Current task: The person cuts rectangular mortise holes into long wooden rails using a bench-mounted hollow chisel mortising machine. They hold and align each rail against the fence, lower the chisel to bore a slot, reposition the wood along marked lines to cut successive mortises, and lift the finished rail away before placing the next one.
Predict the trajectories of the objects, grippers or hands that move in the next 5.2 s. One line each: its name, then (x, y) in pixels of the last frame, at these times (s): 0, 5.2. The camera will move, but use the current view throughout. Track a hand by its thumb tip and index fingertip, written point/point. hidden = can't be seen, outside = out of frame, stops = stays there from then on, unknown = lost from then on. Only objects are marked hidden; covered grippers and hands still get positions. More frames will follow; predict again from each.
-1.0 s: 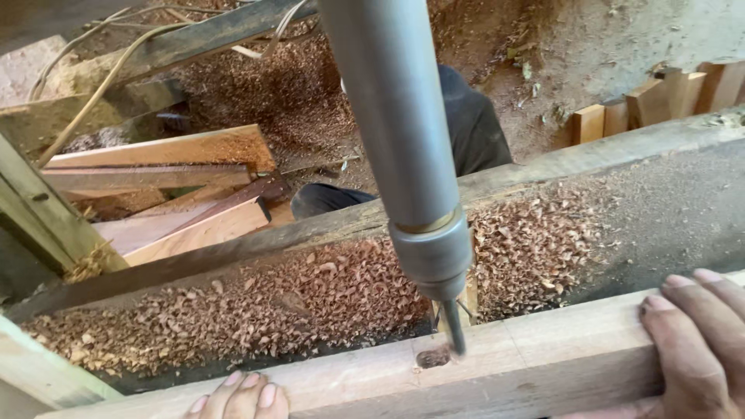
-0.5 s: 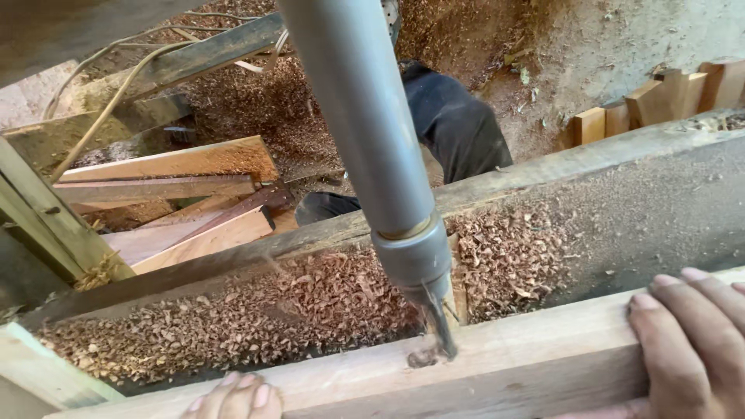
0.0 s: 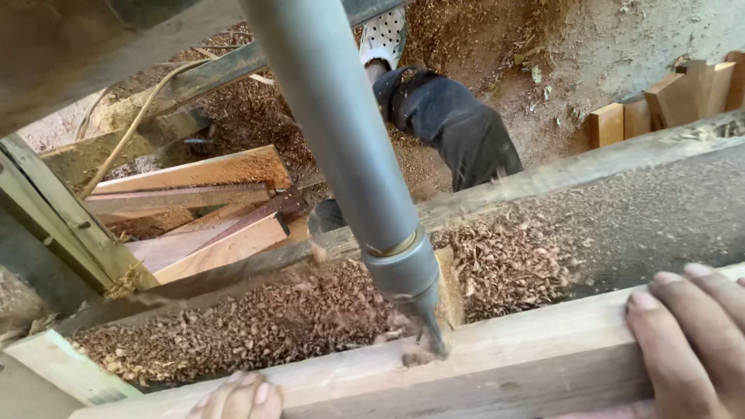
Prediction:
left hand: (270, 385)/(267, 383) (288, 388)/(285, 392)
right hand: (570, 387)/(638, 295) (625, 361)/(652, 327)

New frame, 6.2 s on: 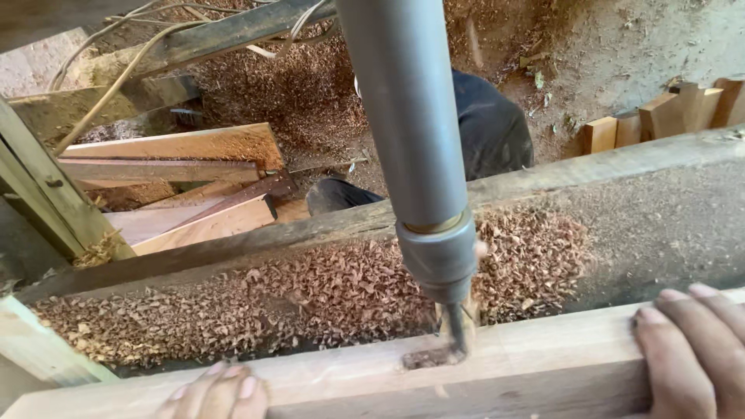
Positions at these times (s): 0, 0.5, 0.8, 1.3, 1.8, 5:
long pale wooden rail with mortise slots: (454, 376) (452, 371) (450, 365) (441, 363) (436, 379) (433, 369)
left hand: (253, 383)/(252, 376) (252, 366)/(245, 370) (252, 368)/(244, 370) (244, 373)/(240, 367) (266, 381)/(264, 376) (257, 370)/(246, 375)
right hand: (630, 356)/(651, 334) (605, 369)/(652, 319) (628, 355)/(658, 319) (548, 389)/(651, 296) (582, 390)/(646, 324) unknown

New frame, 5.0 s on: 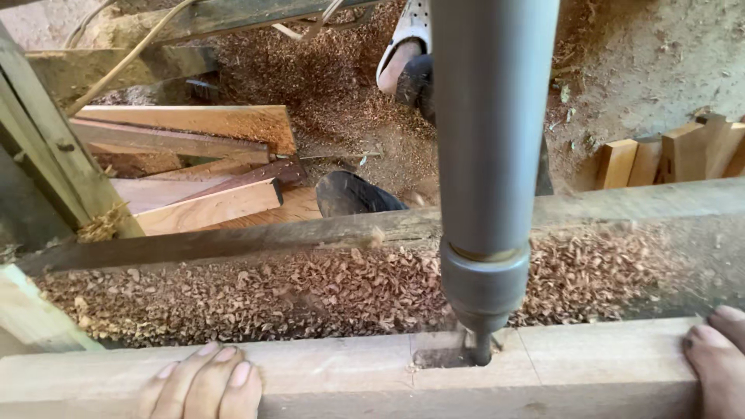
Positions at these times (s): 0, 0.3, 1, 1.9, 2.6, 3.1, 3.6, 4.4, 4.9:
long pale wooden rail with mortise slots: (431, 377) (428, 378) (437, 392) (445, 390) (450, 381) (443, 378) (431, 393) (438, 392) (446, 387)
left hand: (252, 358)/(242, 363) (255, 346)/(250, 358) (240, 362)/(237, 369) (242, 374)/(237, 377) (219, 366)/(204, 362) (229, 357)/(220, 361) (228, 368)/(221, 370) (213, 366)/(203, 364) unknown

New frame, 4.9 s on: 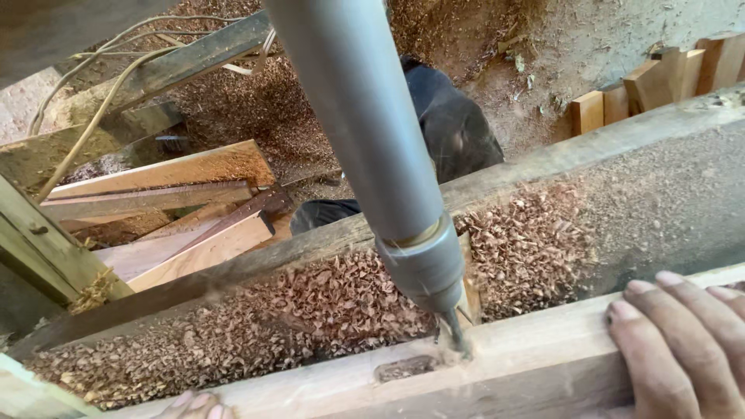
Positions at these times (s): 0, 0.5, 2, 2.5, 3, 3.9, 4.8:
long pale wooden rail with mortise slots: (454, 377) (467, 355) (474, 363) (475, 362) (471, 361) (447, 379) (462, 378)
right hand: (589, 366)/(624, 312) (613, 314)/(638, 276) (604, 338)/(627, 296) (613, 330)/(632, 295) (621, 316)/(634, 286) (633, 330)/(642, 306) unknown

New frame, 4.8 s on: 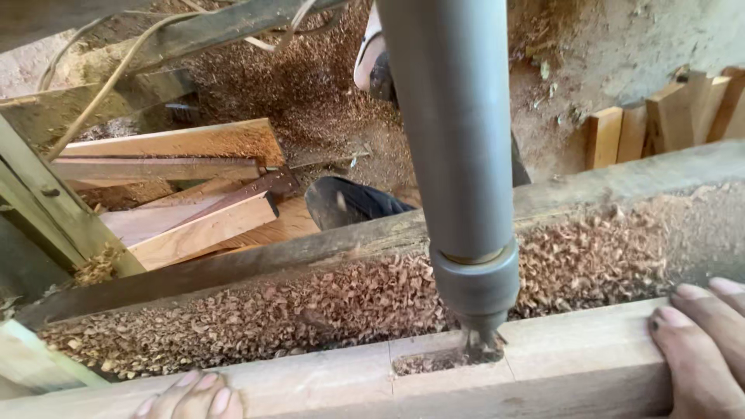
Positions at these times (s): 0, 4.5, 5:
long pale wooden rail with mortise slots: (454, 378) (499, 342) (456, 350)
left hand: (235, 390)/(226, 392) (309, 350)/(310, 354) (268, 355)/(270, 366)

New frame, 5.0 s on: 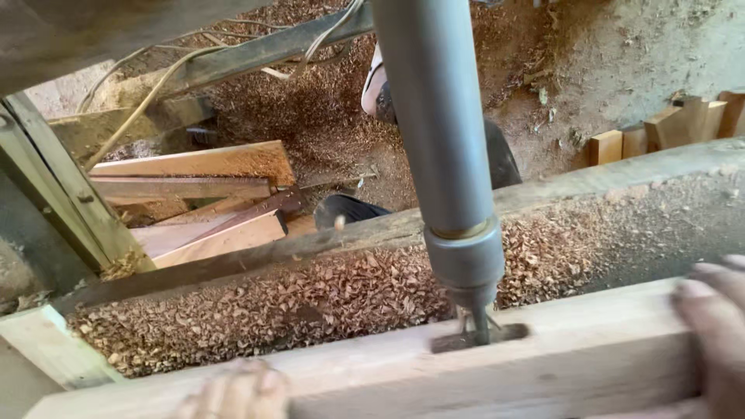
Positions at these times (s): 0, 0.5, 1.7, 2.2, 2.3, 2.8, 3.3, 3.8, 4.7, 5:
long pale wooden rail with mortise slots: (454, 367) (442, 371) (587, 326) outside outside (672, 342) (692, 346) outside hidden hidden
left hand: (269, 367)/(270, 377) (264, 387)/(236, 375) outside unknown

